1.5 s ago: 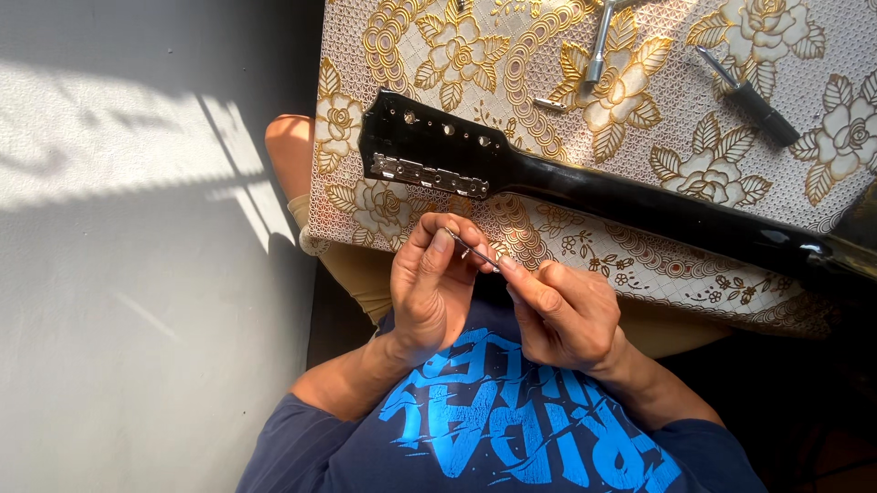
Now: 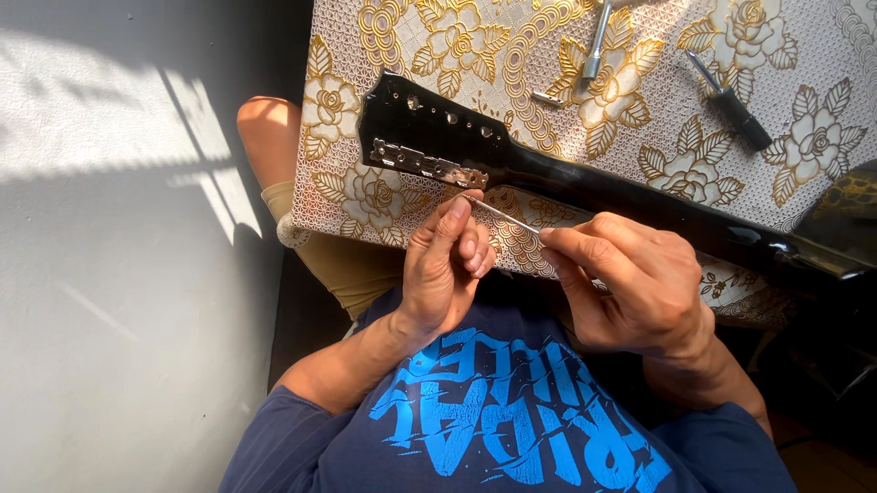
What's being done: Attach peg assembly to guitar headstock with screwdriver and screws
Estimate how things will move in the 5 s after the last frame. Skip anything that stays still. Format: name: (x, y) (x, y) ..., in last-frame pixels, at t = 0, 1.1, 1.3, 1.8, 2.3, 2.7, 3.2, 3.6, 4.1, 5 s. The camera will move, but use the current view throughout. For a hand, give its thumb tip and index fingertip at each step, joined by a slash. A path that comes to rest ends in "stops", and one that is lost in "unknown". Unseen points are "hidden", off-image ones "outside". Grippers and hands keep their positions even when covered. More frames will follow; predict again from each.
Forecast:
red-handled screwdriver: (532, 230) (504, 200) (500, 195) (502, 196) (493, 196) (486, 194) (471, 192) (496, 192) (487, 194) (491, 200)
black guitar: (548, 174) (520, 167) (519, 166) (518, 166) (514, 167) (511, 166) (494, 161) (497, 164) (482, 157) (482, 161)
left hand: (463, 207)/(481, 190) (448, 189)/(442, 182) (449, 187)/(444, 184) (443, 175)/(441, 193) stops
right hand: (558, 237)/(543, 243) (518, 201)/(526, 210) (515, 196)/(521, 204) (517, 196)/(524, 205) (503, 195)/(515, 206) (509, 189)/(524, 218) (518, 209)/(528, 212) (492, 190)/(558, 201) (494, 190)/(536, 193) (502, 201)/(539, 191)

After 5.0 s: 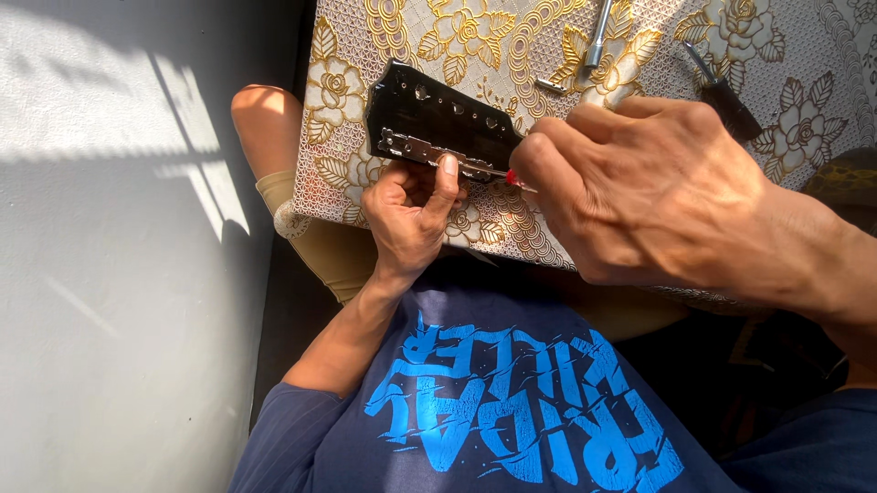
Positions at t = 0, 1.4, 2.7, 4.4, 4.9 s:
red-handled screwdriver: (511, 177) (485, 177) (476, 173) (697, 171) (717, 185)
black guitar: (497, 141) (483, 137) (479, 138) (567, 168) (567, 168)
left hand: (453, 160)/(449, 174) (457, 170)/(444, 195) (457, 172)/(446, 178) unknown
right hand: (523, 178)/(561, 167) (536, 181)/(547, 187) (524, 193)/(531, 193) (716, 183)/(700, 176) (732, 196)/(718, 188)

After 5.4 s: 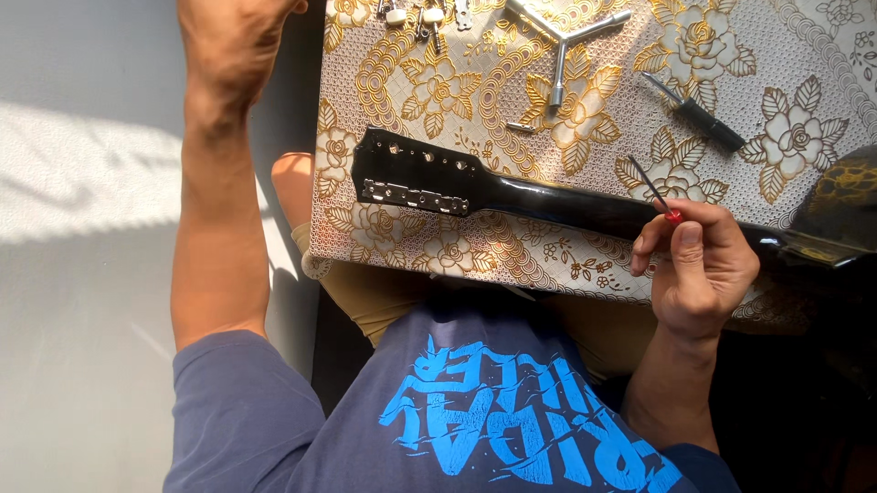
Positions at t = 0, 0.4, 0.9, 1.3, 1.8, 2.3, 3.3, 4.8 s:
red-handled screwdriver: (671, 215) (526, 252) (506, 287) (503, 281) (494, 268) (445, 227) (400, 207) (407, 220)
black guitar: (551, 204) (551, 204) (551, 204) (551, 204) (551, 204) (551, 204) (463, 175) (449, 175)
small screw: hidden (375, 221) (421, 263) (432, 253) (444, 231) hidden hidden hidden
left hand: outside/(282, 10) (368, 217)/(356, 207) (426, 268)/(421, 258) (438, 257)/(437, 238) (446, 240)/(455, 230) (350, 223)/(318, 198) (386, 199)/(387, 202) (394, 212)/(382, 203)
right hand: (683, 225)/(664, 207) (541, 259)/(525, 237) (522, 297)/(507, 271) (517, 290)/(505, 281) (512, 280)/(498, 264) (464, 233)/(457, 227) (415, 200)/(425, 211) (430, 216)/(450, 214)

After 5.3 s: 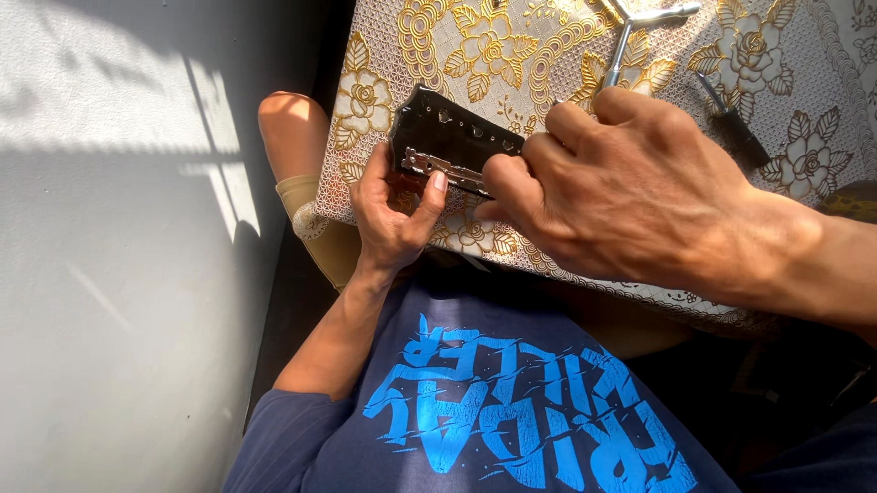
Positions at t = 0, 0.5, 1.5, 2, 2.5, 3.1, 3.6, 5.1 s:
red-handled screwdriver: (480, 183) (480, 183) (486, 182) (475, 175) (475, 179) (461, 182) (470, 186) (461, 165)
black guitar: (480, 148) (481, 145) (485, 142) (470, 136) (470, 139) (470, 141) (474, 146) (457, 140)
right hand: (475, 201)/(551, 187) (519, 176)/(550, 196) (511, 182)/(536, 205) (515, 190)/(523, 179) (515, 196)/(525, 189) (498, 181)/(503, 195) (507, 179)/(529, 199) (505, 166)/(495, 159)

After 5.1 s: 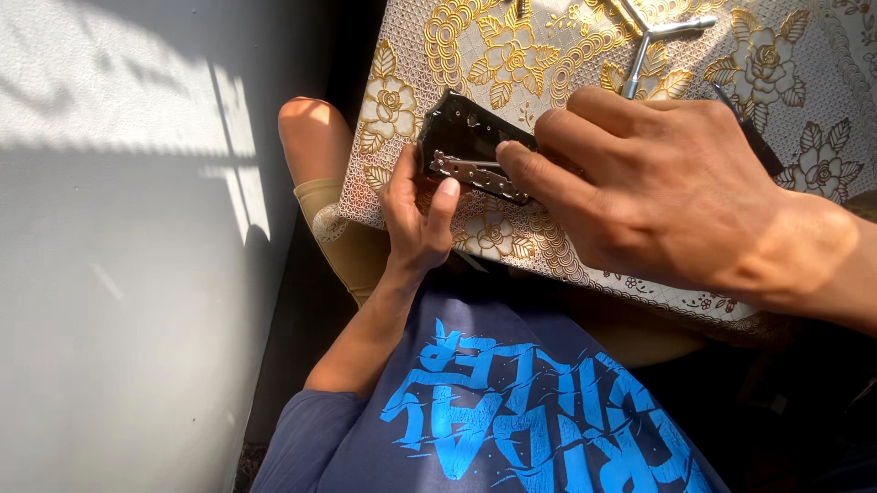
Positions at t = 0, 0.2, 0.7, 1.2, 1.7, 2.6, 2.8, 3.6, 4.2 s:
red-handled screwdriver: (493, 164) (484, 163) (472, 169) (470, 172) (458, 178) (473, 195) (468, 193) (476, 178) (492, 158)
black guitar: (482, 142) (477, 142) (475, 144) (475, 145) (468, 143) (471, 158) (473, 153) (473, 143) (463, 122)
left hand: (451, 178)/(447, 170) (431, 170)/(442, 179) (432, 170)/(440, 182) (432, 170)/(439, 188) (429, 174)/(431, 196) (438, 184)/(427, 207) (440, 181)/(422, 207) (438, 180)/(437, 196) (448, 160)/(448, 182)
right hand: (536, 165)/(527, 159) (536, 151)/(512, 155) (509, 163)/(501, 157) (510, 164)/(493, 157) (475, 195)/(514, 201) (476, 210)/(519, 194) (496, 192)/(521, 200) (496, 191)/(530, 199) (519, 159)/(527, 163)

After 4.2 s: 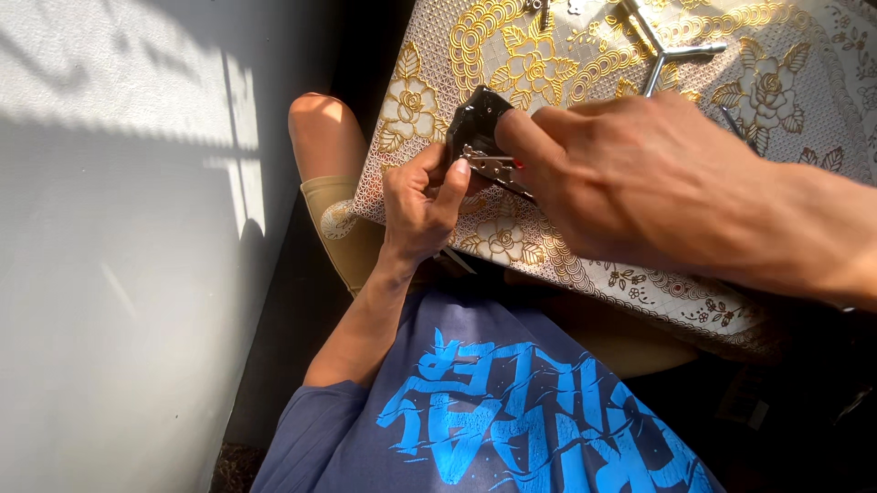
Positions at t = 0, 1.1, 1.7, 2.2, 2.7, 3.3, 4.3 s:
red-handled screwdriver: (515, 163) hidden hidden (519, 108) (515, 119) (713, 71) (680, 155)
black guitar: (482, 126) (496, 78) (489, 85) (496, 92) (485, 88) (615, 185) (628, 196)
left hand: (466, 163)/(463, 185) (491, 94)/(475, 132) (486, 104)/(469, 141) (483, 114)/(463, 145) (486, 109)/(492, 127) (500, 110)/(496, 138) outside
right hand: (542, 165)/(550, 169) (554, 110)/(572, 113) (554, 128)/(563, 124) (563, 95)/(591, 124) (534, 111)/(561, 107) (729, 89)/(727, 90) (688, 158)/(691, 156)

